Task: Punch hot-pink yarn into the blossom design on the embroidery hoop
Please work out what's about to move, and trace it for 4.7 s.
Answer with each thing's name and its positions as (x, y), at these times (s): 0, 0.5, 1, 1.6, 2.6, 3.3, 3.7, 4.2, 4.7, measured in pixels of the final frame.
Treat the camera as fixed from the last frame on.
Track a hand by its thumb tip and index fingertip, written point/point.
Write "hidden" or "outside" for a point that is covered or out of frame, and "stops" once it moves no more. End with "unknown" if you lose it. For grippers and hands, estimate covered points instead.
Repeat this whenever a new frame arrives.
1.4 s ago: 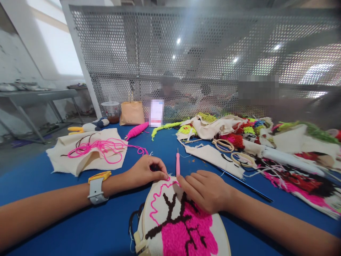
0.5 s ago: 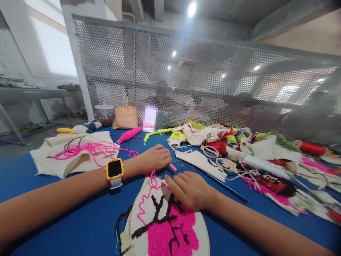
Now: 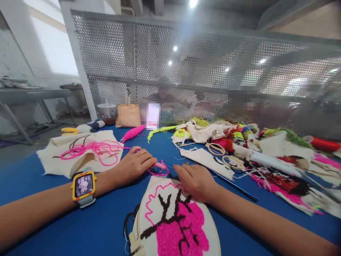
pink punch needle: (158, 165) (158, 163) (162, 174) (169, 193) hidden (118, 189) (117, 194) (108, 198) (96, 188)
hot-pink yarn strand: (161, 173) (161, 173) (161, 173) (140, 167) (134, 164) (135, 168) (135, 169) (135, 170) (130, 160)
thin wire needle threader: (170, 167) (172, 168) hidden hidden hidden hidden hidden hidden (180, 179)
left hand: (152, 162)/(155, 162) (153, 162)/(155, 160) (162, 180)/(164, 174) (171, 199)/(174, 198) (165, 197)/(173, 185) (168, 212)/(174, 204) (170, 211)/(170, 210) (173, 212)/(173, 208) (164, 186)/(162, 184)
right hand: (172, 177)/(174, 169) (173, 178)/(174, 169) (171, 181)/(169, 177) (180, 208)/(163, 169) (182, 183)/(181, 197) (178, 196)/(180, 215) (179, 200)/(176, 199) (172, 205)/(167, 194) (196, 181)/(200, 193)

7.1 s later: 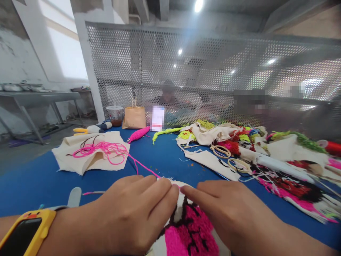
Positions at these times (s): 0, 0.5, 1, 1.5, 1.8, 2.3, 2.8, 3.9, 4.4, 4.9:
pink punch needle: (102, 193) (95, 193) (120, 167) (135, 152) (145, 150) (144, 143) (131, 130) hidden hidden hidden
hot-pink yarn strand: (145, 167) (130, 165) (178, 180) (122, 199) (170, 208) (168, 179) (162, 163) (185, 147) (168, 151) (172, 169)
thin wire needle threader: hidden hidden (175, 172) (137, 110) hidden hidden hidden hidden hidden hidden
left hand: (172, 207)/(175, 196) (171, 192)/(171, 188) (173, 175)/(177, 172) (140, 122)/(145, 126) (132, 122)/(139, 127) (129, 120)/(132, 123) (122, 113)/(124, 115) unknown

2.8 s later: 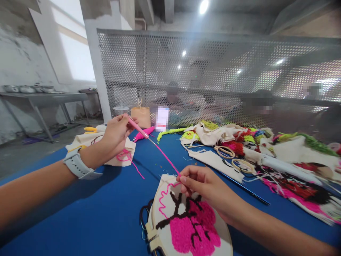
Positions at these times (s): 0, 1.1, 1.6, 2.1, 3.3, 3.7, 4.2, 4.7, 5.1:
pink punch needle: (139, 129) hidden hidden hidden (141, 166) (140, 165) hidden hidden hidden
hot-pink yarn strand: (168, 159) (189, 147) (173, 150) (176, 167) (178, 181) (179, 179) (176, 178) (168, 174) (152, 165)
thin wire needle threader: hidden hidden hidden hidden hidden hidden (182, 159) (164, 145) hidden
right hand: (175, 174)/(181, 183) (227, 161)/(224, 159) (223, 151)/(219, 150) (212, 152)/(208, 150) (179, 166)/(177, 164) (179, 166)/(176, 165) (178, 170)/(175, 167) (178, 171)/(177, 168) (203, 162)/(203, 157)

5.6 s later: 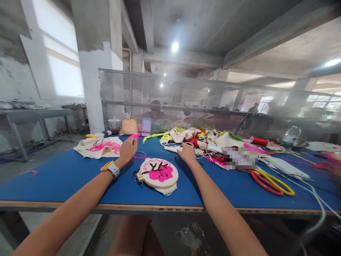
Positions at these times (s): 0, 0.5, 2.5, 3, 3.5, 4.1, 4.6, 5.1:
pink punch needle: hidden (133, 151) (152, 149) (153, 154) (152, 153) (150, 153) (152, 156) (153, 157)
hot-pink yarn strand: (141, 156) (152, 156) (157, 154) (147, 156) (142, 152) (139, 150) (142, 156) (145, 156)
left hand: (140, 141)/(138, 139) (157, 149)/(158, 145) (150, 152)/(151, 149) (152, 154)/(152, 151) (146, 149)/(146, 147) (141, 147)/(140, 145) (144, 152)/(143, 150) (147, 158)/(146, 156)
right hand: (175, 148)/(177, 145) (156, 150)/(154, 150) (160, 151)/(161, 147) (158, 154)/(158, 152) (161, 153)/(161, 151) (162, 154)/(162, 152) (161, 155)/(161, 153) (160, 158)/(161, 156)

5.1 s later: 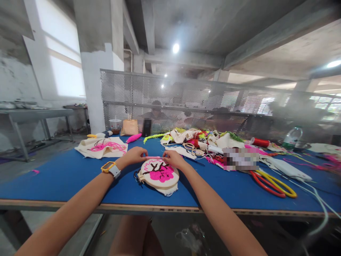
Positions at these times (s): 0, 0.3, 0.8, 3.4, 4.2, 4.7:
hot-pink yarn strand: (145, 156) (146, 156) (142, 151) (166, 158) (164, 155) (145, 154)
left hand: (148, 159)/(147, 156) (147, 156)/(147, 154) (141, 150)/(140, 147) unknown
right hand: (161, 158)/(162, 156) (162, 157)/(163, 155) (163, 155)/(164, 153) (169, 156)/(170, 154) (162, 157)/(163, 155) (160, 159)/(161, 157)

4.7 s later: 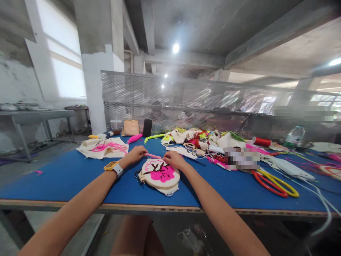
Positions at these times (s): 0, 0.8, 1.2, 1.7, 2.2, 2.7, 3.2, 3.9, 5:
hot-pink yarn strand: (146, 154) (140, 153) (138, 152) (137, 151) (136, 150) (136, 150) (145, 155) stops
left hand: (148, 155)/(148, 152) (137, 150)/(137, 147) (132, 147)/(131, 144) (126, 145)/(124, 142) (121, 144)/(119, 142) (121, 143)/(119, 140) (144, 156)/(144, 153) (142, 156)/(143, 153) (142, 154)/(141, 150)

